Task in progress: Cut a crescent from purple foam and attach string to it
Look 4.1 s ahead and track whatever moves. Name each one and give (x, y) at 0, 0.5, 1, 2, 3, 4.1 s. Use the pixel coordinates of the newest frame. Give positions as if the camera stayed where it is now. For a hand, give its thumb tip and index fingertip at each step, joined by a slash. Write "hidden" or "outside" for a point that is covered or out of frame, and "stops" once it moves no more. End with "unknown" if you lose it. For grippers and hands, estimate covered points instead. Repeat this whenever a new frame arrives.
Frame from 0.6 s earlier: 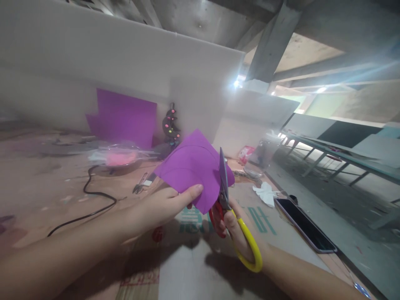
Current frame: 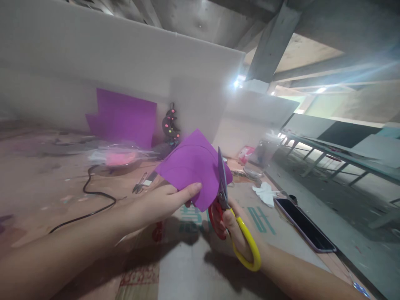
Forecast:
left hand: (198, 184)/(189, 203) (197, 183)/(190, 200) (196, 180)/(190, 194) (186, 173)/(186, 181) (193, 180)/(188, 196) (187, 177)/(182, 193)

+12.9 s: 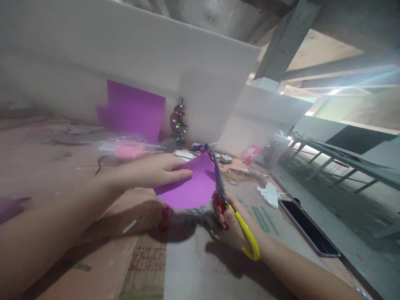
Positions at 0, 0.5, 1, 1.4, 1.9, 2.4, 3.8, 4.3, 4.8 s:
scissors with red and yellow handles: hidden hidden (228, 207) (228, 207) (227, 208) (226, 208) hidden (225, 210) (243, 180)
purple foam piece with traced crescent: (191, 184) (192, 185) (190, 183) (189, 182) (186, 182) (184, 180) (183, 193) (179, 192) hidden
left hand: (192, 175)/(182, 181) (195, 172)/(188, 181) (194, 168)/(182, 178) (192, 168)/(181, 178) (190, 169)/(182, 176) (189, 167)/(177, 174) (190, 175)/(184, 182) (187, 175)/(181, 180) unknown

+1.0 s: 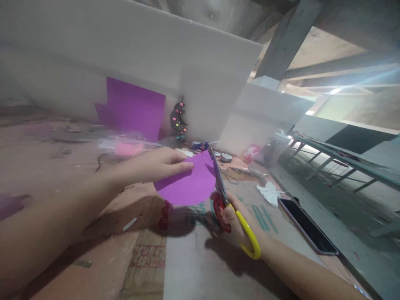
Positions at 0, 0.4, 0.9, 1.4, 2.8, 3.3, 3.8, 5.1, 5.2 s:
scissors with red and yellow handles: (227, 205) (227, 205) (227, 207) (226, 206) hidden (224, 208) (243, 178) (240, 187) (240, 187)
purple foam piece with traced crescent: (190, 181) (189, 180) (186, 180) (184, 179) (183, 191) (179, 190) hidden (203, 108) (203, 113)
left hand: (194, 167)/(182, 176) (192, 166)/(181, 176) (190, 167)/(182, 174) (189, 165)/(177, 172) (190, 173)/(184, 180) (187, 173)/(181, 178) unknown
right hand: (224, 207)/(211, 196) (224, 207)/(212, 201) (223, 209)/(212, 206) (222, 208)/(211, 205) unknown

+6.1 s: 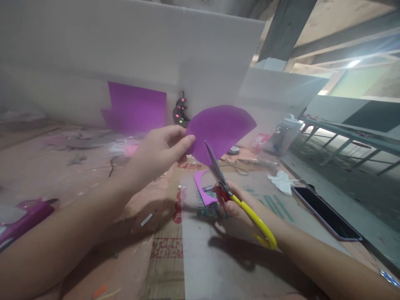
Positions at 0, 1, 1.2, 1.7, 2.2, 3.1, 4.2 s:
left hand: (196, 139)/(189, 151) (196, 137)/(189, 155) (196, 138)/(189, 155) (195, 138)/(184, 157) (194, 138)/(180, 156) stops
right hand: (223, 206)/(216, 196) (222, 208)/(214, 198) (223, 207)/(214, 197) (220, 209)/(214, 197) (222, 208)/(215, 199) (224, 201)/(215, 195) (231, 199)/(218, 192)

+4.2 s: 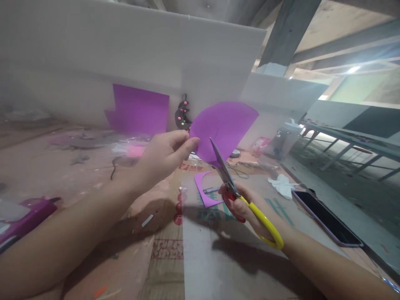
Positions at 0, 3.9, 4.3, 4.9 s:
purple foam piece with traced crescent: (221, 132) (208, 143) (212, 152) (212, 150)
left hand: (198, 141)/(182, 157) (199, 142)/(193, 153) (202, 148)/(189, 162) (201, 145)/(188, 163)
right hand: (232, 201)/(219, 194) (233, 205)/(216, 197) (231, 209)/(214, 190) (233, 205)/(216, 193)

